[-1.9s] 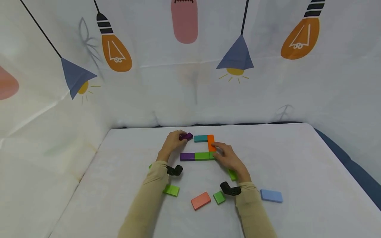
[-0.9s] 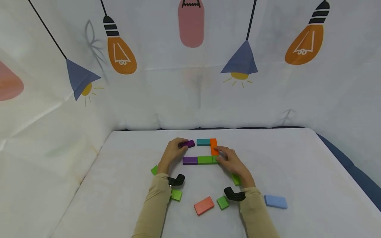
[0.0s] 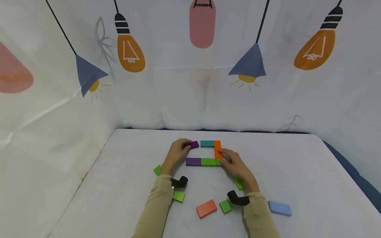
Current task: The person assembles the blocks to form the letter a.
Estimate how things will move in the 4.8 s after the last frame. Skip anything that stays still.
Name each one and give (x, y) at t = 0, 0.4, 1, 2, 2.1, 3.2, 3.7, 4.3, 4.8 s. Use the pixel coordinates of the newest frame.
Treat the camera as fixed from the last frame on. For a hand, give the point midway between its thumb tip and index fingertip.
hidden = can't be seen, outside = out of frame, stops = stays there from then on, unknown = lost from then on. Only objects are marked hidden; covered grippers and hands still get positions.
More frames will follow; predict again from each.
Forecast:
left hand: (191, 145) (191, 145) (192, 144) (193, 144) (193, 144) (192, 142) (186, 144) (194, 159) (195, 160)

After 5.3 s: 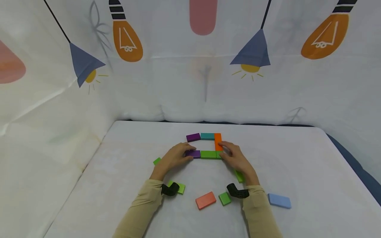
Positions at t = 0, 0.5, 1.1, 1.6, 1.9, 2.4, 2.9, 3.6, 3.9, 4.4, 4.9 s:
green rectangular block: (158, 162) (158, 162) (158, 162) (158, 162) (158, 162) (158, 162) (158, 162) (158, 162) (158, 162) (166, 170) (164, 171)
left hand: (194, 155) (195, 156) (195, 156) (195, 156) (195, 156) (195, 156) (195, 156) (194, 154) (185, 153) (166, 172) (165, 169)

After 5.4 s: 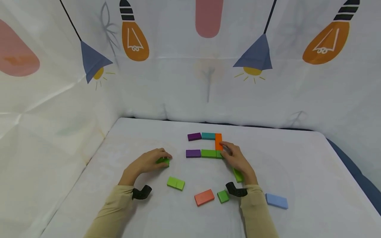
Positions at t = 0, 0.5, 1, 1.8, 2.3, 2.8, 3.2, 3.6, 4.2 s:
green rectangular block: (163, 161) (169, 165) (169, 165) (171, 164) (171, 163) (174, 162) (176, 163) stops
left hand: (169, 164) (177, 160) (177, 160) (175, 163) (176, 163) (177, 162) (179, 162) stops

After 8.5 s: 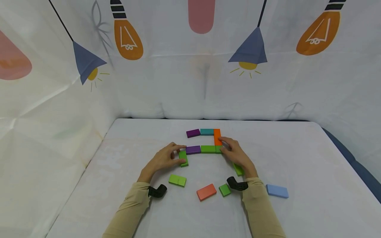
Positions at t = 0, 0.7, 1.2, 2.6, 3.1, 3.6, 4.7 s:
lime green block: (177, 180) (177, 180) (177, 180) (181, 180) (192, 173) stops
left hand: (186, 156) (186, 157) (185, 156) (182, 185) (193, 179) stops
right hand: (221, 144) (221, 145) (222, 144) (200, 198) (205, 197) (207, 192) (206, 193)

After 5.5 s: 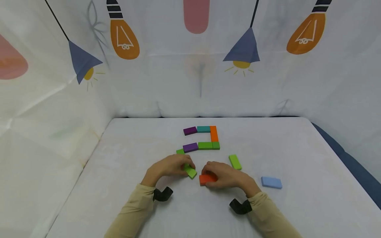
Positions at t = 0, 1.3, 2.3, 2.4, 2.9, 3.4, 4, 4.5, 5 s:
coral red block: (208, 179) (207, 177) (207, 174) (207, 174) (206, 172) (206, 172) (206, 171) (204, 177) (205, 175)
left hand: (190, 175) (191, 174) (190, 174) (190, 174) (191, 174) (191, 174) (184, 158) (183, 161) (184, 164)
right hand: (205, 182) (205, 180) (204, 178) (204, 177) (203, 175) (203, 175) (204, 174) (203, 180) (204, 177)

